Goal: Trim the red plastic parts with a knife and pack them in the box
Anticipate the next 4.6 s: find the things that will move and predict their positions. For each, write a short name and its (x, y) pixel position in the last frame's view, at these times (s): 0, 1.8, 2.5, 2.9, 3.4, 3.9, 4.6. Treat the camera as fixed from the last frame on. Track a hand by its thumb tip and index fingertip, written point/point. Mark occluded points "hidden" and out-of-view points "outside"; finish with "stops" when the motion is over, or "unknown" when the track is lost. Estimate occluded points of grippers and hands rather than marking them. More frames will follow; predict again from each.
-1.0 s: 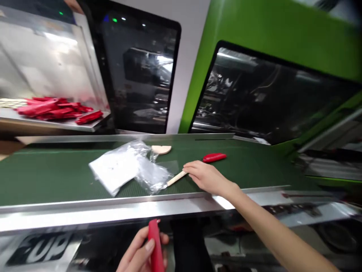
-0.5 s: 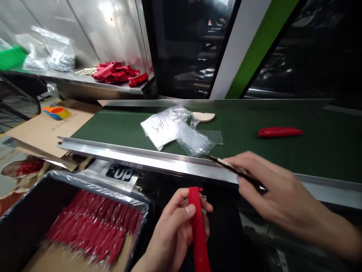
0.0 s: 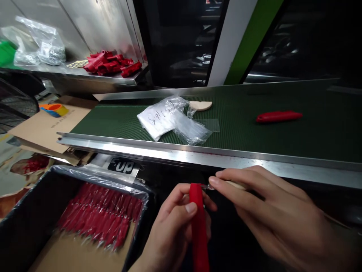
red plastic part: (199, 227) (193, 224) (193, 225) (192, 223) (189, 224) (189, 225) (191, 229)
craft knife with cream handle: (235, 186) hidden (234, 206) (235, 206) (231, 209) (230, 212) (231, 216)
left hand: (197, 201)/(205, 198) (186, 199)/(189, 196) (211, 247)/(202, 224) (209, 250)/(202, 229) (194, 249)/(198, 227) (192, 257)/(199, 229) (186, 252)/(204, 241)

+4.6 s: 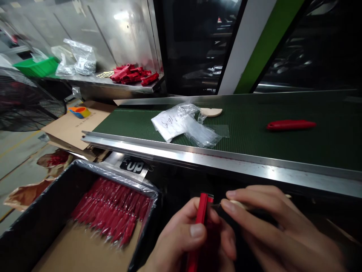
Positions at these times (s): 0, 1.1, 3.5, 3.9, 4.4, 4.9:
red plastic part: (200, 224) (211, 244) (269, 143) stops
red plastic part: (291, 125) (291, 125) (316, 116) (266, 201) (246, 229) (207, 212)
craft knife with cream handle: (240, 206) (238, 206) hidden (313, 202) (252, 187) (233, 191)
left hand: (202, 223)/(216, 220) (203, 215)/(225, 234) (303, 132)/(312, 109) (278, 220)/(260, 184) (237, 232)/(235, 216) (199, 204)/(201, 194)
right hand: (248, 219)/(224, 208) (248, 219)/(237, 205) unknown

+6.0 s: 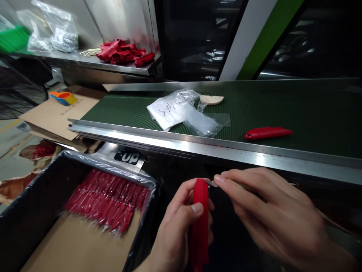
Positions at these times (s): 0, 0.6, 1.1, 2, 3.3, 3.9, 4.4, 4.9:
red plastic part: (200, 225) (199, 225) (196, 215) (194, 210) (197, 213) (201, 217) stops
craft knife with cream handle: (238, 184) (235, 190) (230, 212) (225, 213) (243, 188) (281, 176) (253, 197) (255, 200)
left hand: (201, 203)/(207, 187) (196, 197)/(205, 187) (187, 181)/(202, 176) (189, 173)/(202, 172) (219, 208)/(206, 186) (220, 230)/(218, 196) (210, 222)/(219, 214) (215, 231)/(222, 215)
right hand: (234, 197)/(215, 180) (234, 203)/(215, 187) (236, 218)/(211, 205) (233, 222)/(209, 209) (240, 197)/(218, 182) (257, 189)/(239, 171) (245, 206)/(223, 192) (247, 203)/(225, 188)

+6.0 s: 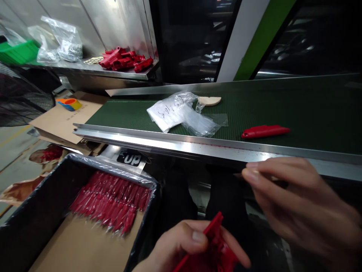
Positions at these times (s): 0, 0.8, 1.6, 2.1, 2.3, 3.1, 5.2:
red plastic part: (208, 249) (180, 198) (173, 188) (183, 180) (197, 174) (181, 180) hidden
craft knife with cream handle: (266, 176) hidden (236, 173) (258, 109) (263, 110) stops
left hand: (200, 227)/(244, 257) (174, 170)/(188, 163) (166, 165)/(181, 156) (191, 178)/(179, 156) (196, 185)/(191, 152) (160, 188)/(155, 181) unknown

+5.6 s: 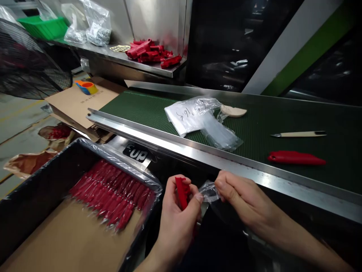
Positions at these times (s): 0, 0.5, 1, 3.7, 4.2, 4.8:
red plastic part: (296, 158) (296, 158) (296, 158) (296, 158) (296, 158) (272, 177)
red plastic part: (182, 193) (217, 183) (211, 204) (132, 221) hidden hidden
small clear plastic bag: (207, 193) (201, 209) (195, 204) (131, 223) hidden hidden
left hand: (201, 188)/(189, 183) (191, 195)/(190, 179) (188, 188)/(190, 190) (124, 226)/(125, 227) unknown

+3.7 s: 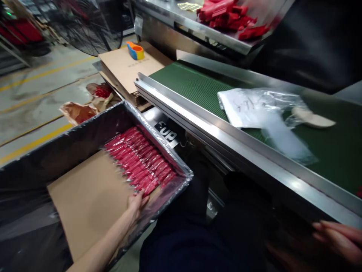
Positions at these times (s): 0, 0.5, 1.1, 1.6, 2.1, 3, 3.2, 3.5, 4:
red plastic part: (359, 193) (359, 193) (334, 206) (268, 212) (250, 198) (230, 191) (233, 194) (238, 200) (247, 213)

